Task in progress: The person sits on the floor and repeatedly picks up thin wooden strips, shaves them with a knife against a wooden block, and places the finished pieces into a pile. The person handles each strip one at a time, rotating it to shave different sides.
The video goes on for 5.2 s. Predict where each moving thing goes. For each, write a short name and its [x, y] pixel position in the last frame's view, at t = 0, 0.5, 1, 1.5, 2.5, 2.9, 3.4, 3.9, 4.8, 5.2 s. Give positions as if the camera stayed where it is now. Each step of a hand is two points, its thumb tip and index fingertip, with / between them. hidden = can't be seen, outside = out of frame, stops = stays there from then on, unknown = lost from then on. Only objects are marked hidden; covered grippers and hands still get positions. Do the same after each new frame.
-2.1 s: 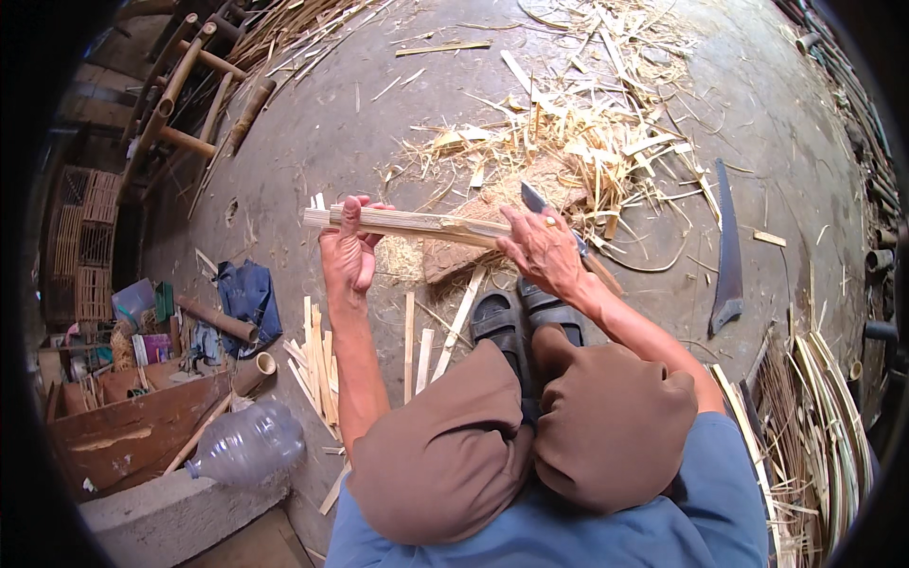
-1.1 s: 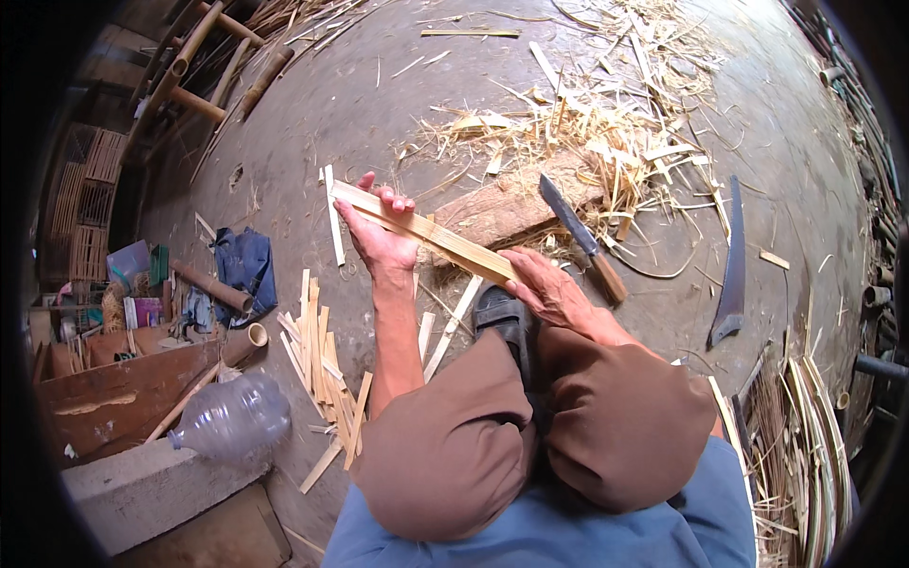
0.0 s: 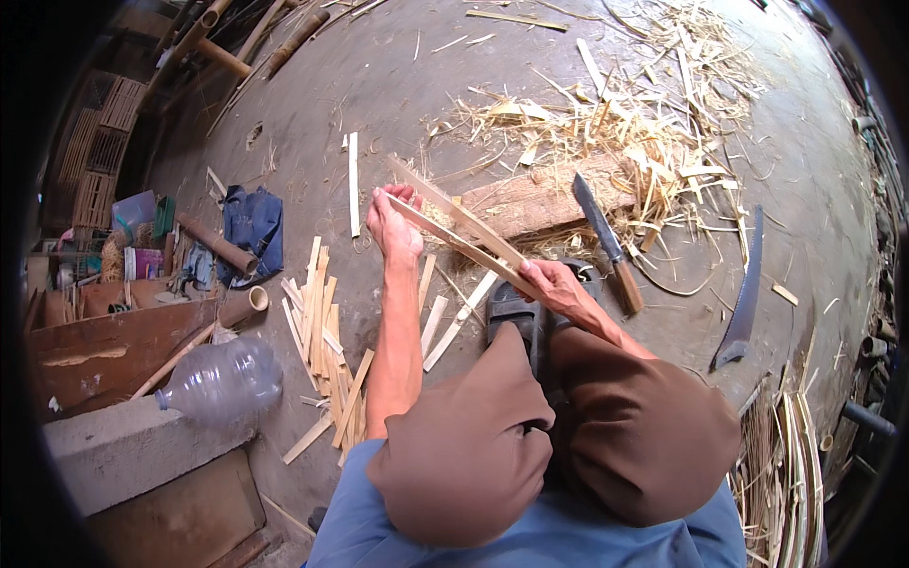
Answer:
knife with wooden handle: [606, 241] [606, 234] [544, 272] [532, 258] [548, 225] [526, 203] [514, 262] [533, 155] [592, 188] [568, 209]
thin bamboo strip: [462, 247] [431, 204] [479, 209] [473, 213] [509, 179] [504, 214] [506, 224] [530, 232] [446, 261] [347, 452]
thin bamboo strip: [460, 213] [494, 236] stops
left hand: [366, 190]/[385, 187] [297, 198]/[344, 198] [421, 201]/[443, 210] [417, 211]/[442, 218] [511, 218]/[510, 209] [508, 265]/[510, 234] [498, 265]/[507, 258] [505, 287]/[512, 260] [441, 322]/[445, 322] [361, 446]/[359, 447]
right hand: [526, 261]/[517, 280] [607, 263]/[623, 234] [553, 291]/[552, 264] [548, 273]/[550, 285] [589, 261]/[587, 249] [575, 226]/[572, 227] [586, 253]/[580, 248] [549, 205]/[558, 206] [572, 245]/[576, 257] [594, 248]/[592, 247]

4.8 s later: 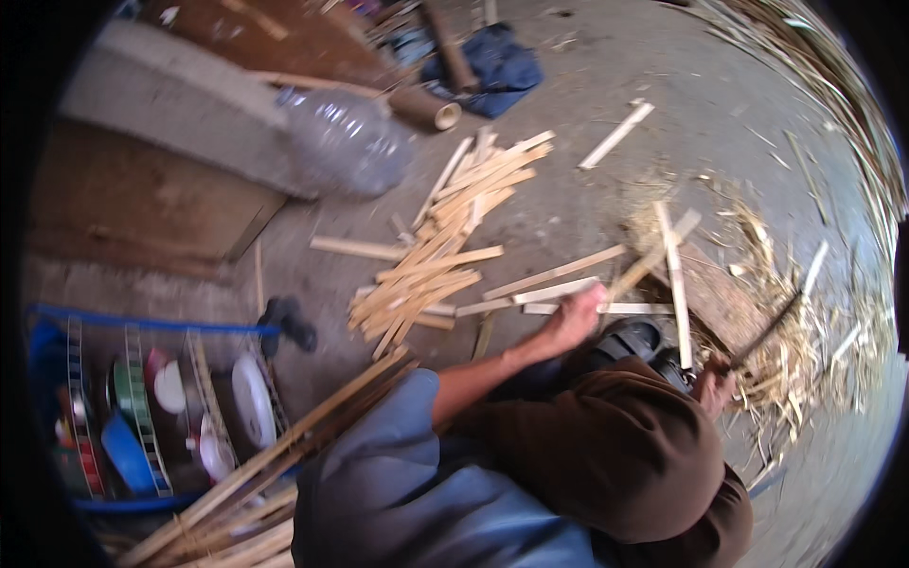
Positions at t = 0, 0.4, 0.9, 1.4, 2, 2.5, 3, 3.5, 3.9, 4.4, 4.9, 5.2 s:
knife with wooden handle: [761, 338] [729, 329] [696, 321] [686, 309] [671, 291] [695, 337] [712, 331] [756, 337] hidden hidden hidden hidden
thin bamboo strip: [639, 268] [377, 302] hidden hidden hidden hidden hidden hidden hidden hidden hidden hidden
thin bamboo strip: [675, 284] [675, 284] [675, 284] [711, 263] [721, 273] [720, 283] [725, 262] [707, 305] [617, 256] [434, 290] [423, 301] [423, 301]
left hand: [589, 302]/[589, 304] [395, 309]/[390, 307] [602, 253]/[596, 245] [676, 159]/[682, 177] [668, 205]/[668, 213] [682, 228]/[679, 225] [698, 283]/[706, 271] [665, 326]/[675, 317] [565, 292]/[572, 274] [436, 310]/[431, 291] [552, 287]/[547, 273] [545, 279]/[547, 272]
right hand: [713, 354]/[704, 362] [708, 367]/[707, 365] [685, 356]/[689, 358] [687, 394]/[691, 397] [665, 341]/[668, 346] [679, 379]/[674, 386] [702, 382]/[713, 372] [755, 368]/[755, 365] [758, 376]/[757, 370] [712, 390]/[711, 397] [695, 401]/[699, 398] [692, 397]/[696, 394]

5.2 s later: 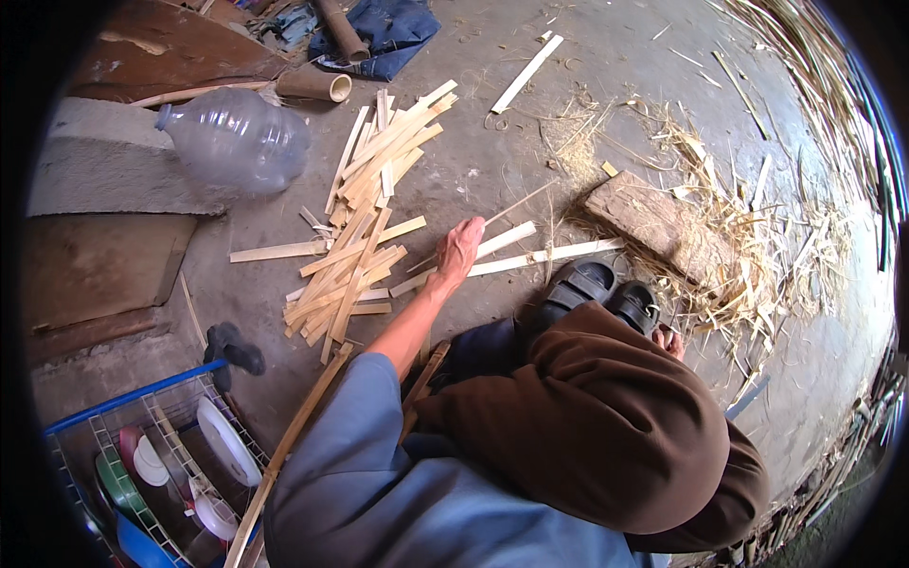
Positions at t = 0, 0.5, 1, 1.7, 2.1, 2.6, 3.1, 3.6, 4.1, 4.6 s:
knife with wooden handle: hidden hidden [680, 296] [670, 253] [658, 214] [680, 261] [686, 262] [692, 262] [706, 247] [671, 255]
narrow tan bamboo strip: [486, 223] [465, 207] [472, 204] stops
pale bamboo strip: [472, 254] [472, 254] [463, 194] [681, 204] [712, 242] [729, 252] [723, 240] [738, 259] [744, 263] [738, 255]
left hand: [480, 232]/[481, 224] [480, 230]/[468, 206] [473, 190]/[473, 182] [659, 138]/[655, 132] [688, 173]/[688, 150] [720, 172]/[721, 156] [718, 151]/[721, 135] [737, 199]/[740, 167] [740, 210]/[752, 172] [734, 191]/[743, 154]
right hand: [658, 329]/[660, 325] [661, 328]/[662, 328] [659, 331]/[657, 332] [671, 336]/[674, 332] [654, 282]/[646, 286] [671, 305]/[662, 302] [671, 322]/[660, 326] [683, 291]/[670, 293] [687, 287]/[666, 299] [658, 294]/[652, 296]

